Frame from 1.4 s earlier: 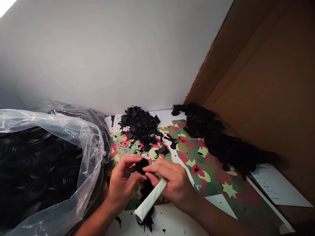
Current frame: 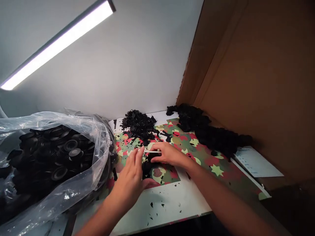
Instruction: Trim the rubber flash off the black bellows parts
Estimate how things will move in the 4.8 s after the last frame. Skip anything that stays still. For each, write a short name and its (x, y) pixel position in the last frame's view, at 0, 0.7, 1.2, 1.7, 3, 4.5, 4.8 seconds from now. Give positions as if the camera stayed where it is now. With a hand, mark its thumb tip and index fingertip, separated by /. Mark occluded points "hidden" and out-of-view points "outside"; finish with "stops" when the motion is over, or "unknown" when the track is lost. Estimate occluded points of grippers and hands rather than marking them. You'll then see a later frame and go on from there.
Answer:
white-handled trimming knife: (153, 152) (169, 136) (162, 164) (159, 173) (162, 154) (162, 168) (165, 142)
black rubber bellows part: (146, 170) (143, 158) (134, 154) (132, 155) (135, 155) (135, 157) (139, 152)
black rubber bellows part: (153, 159) (154, 156) (145, 161) (143, 164) (147, 160) hidden (156, 146)
left hand: (150, 176)/(147, 148) (147, 161)/(146, 146) (143, 156)/(137, 138) (139, 159)/(135, 136) (144, 160)/(137, 158) (145, 160)/(136, 162) (146, 155)/(131, 161)
right hand: (150, 160)/(151, 157) (161, 134)/(152, 144) (146, 157)/(146, 160) (144, 158)/(140, 160) (149, 153)/(149, 156) (146, 160)/(140, 162) (159, 142)/(161, 145)

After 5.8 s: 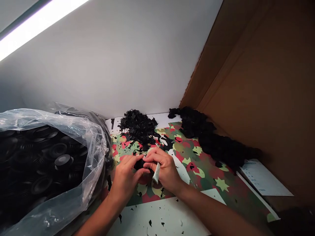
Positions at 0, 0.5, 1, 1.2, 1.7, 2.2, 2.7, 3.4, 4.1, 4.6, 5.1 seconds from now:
white-handled trimming knife: (157, 172) (175, 142) (166, 156) (162, 188) (145, 187) (160, 158) (169, 153) (162, 150) (158, 168) (153, 163) (152, 149)
black rubber bellows part: (141, 164) (150, 170) (145, 165) (143, 168) (143, 166) (144, 164) (144, 161) (143, 161) (142, 161) (141, 163) (146, 163)
left hand: (143, 167)/(145, 159) (152, 171)/(152, 167) (148, 167)/(144, 162) (146, 165)/(145, 165) (145, 165)/(146, 165) (147, 165)/(143, 159) (147, 163)/(142, 156) (145, 163)/(140, 150) (145, 165)/(145, 160) (142, 162)/(145, 163) (147, 165)/(148, 170)
right hand: (145, 162)/(144, 166) (158, 145)/(160, 151) (152, 152)/(147, 152) (149, 162)/(142, 162) (153, 159)/(150, 167) (147, 158)/(151, 165) (149, 158)/(152, 166) (147, 155)/(151, 166) (150, 159)/(145, 158) (146, 161)/(141, 161) (151, 153)/(149, 158)

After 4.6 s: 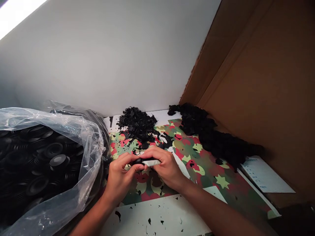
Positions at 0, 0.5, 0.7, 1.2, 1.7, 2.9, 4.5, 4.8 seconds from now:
white-handled trimming knife: (151, 163) (151, 148) (167, 140) (159, 155) (161, 165) (161, 161) (153, 148) (157, 147)
black rubber bellows part: (139, 162) (144, 163) (146, 175) (144, 159) (141, 161) (139, 164) hidden hidden
left hand: (141, 162)/(143, 162) (146, 165)/(146, 170) (145, 174)/(146, 168) (147, 166)/(143, 153) (145, 164)/(141, 161) (146, 168)/(141, 160) unknown
right hand: (145, 160)/(139, 160) (150, 152)/(148, 157) (156, 143)/(155, 147) (145, 157)/(146, 153) (146, 160)/(141, 158) (144, 162)/(146, 168) (153, 156)/(151, 148) (148, 160)/(150, 153)

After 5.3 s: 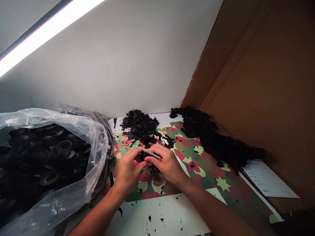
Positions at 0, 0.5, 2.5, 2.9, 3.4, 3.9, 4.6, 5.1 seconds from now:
white-handled trimming knife: (152, 154) (157, 153) hidden (162, 137) (167, 135) (155, 147) (155, 143) (166, 130)
black rubber bellows part: (144, 157) (145, 161) (146, 155) (143, 150) (143, 157) (142, 154) (138, 157) (145, 163)
left hand: (148, 160)/(147, 150) (146, 160)/(149, 162) (148, 161)/(143, 154) (144, 155)/(136, 149) (147, 161)/(142, 164) (142, 154)/(141, 148) (141, 155)/(142, 154) (147, 159)/(148, 164)
right hand: (147, 156)/(143, 154) (148, 155)/(148, 160) unknown

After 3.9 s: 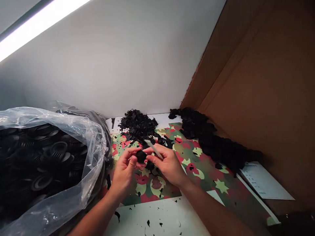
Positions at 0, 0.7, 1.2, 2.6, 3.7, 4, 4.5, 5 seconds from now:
white-handled trimming knife: (154, 149) (155, 145) (166, 132) (154, 149) (166, 146) (150, 161) (156, 148) (160, 149)
black rubber bellows part: (141, 157) (137, 160) (144, 166) (144, 159) (139, 156) (142, 160) stops
left hand: (141, 156)/(140, 150) (140, 157)/(141, 157) (147, 162)/(147, 167) (146, 163)/(144, 153) (137, 156)/(142, 154) (142, 157)/(142, 160) (151, 166)/(146, 154) (144, 162)/(143, 157)
right hand: (146, 156)/(143, 153) (145, 158)/(143, 153) (156, 142)/(158, 150) (147, 154)/(151, 164) (154, 148)/(155, 156) (139, 163)/(146, 166) (146, 153)/(153, 169) (151, 154)/(151, 165)

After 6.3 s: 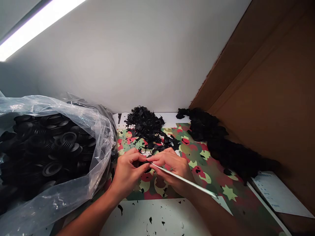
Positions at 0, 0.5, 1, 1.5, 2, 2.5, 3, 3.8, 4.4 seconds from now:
white-handled trimming knife: (183, 180) (185, 161) (209, 137) (222, 145) (167, 167) (197, 174) (174, 175) (187, 144) (177, 164)
strip of black bellows parts joined by flash: hidden hidden (257, 154) (234, 153) (170, 166) (159, 160) (158, 163) (160, 157) (162, 159)
right hand: (152, 164)/(153, 171) (161, 147)/(160, 151) (202, 124)/(193, 127) (214, 133)/(213, 128) (148, 153)/(147, 151) (165, 146)/(147, 140) (151, 159)/(154, 164) (173, 137)/(175, 142) (154, 152)/(153, 158)

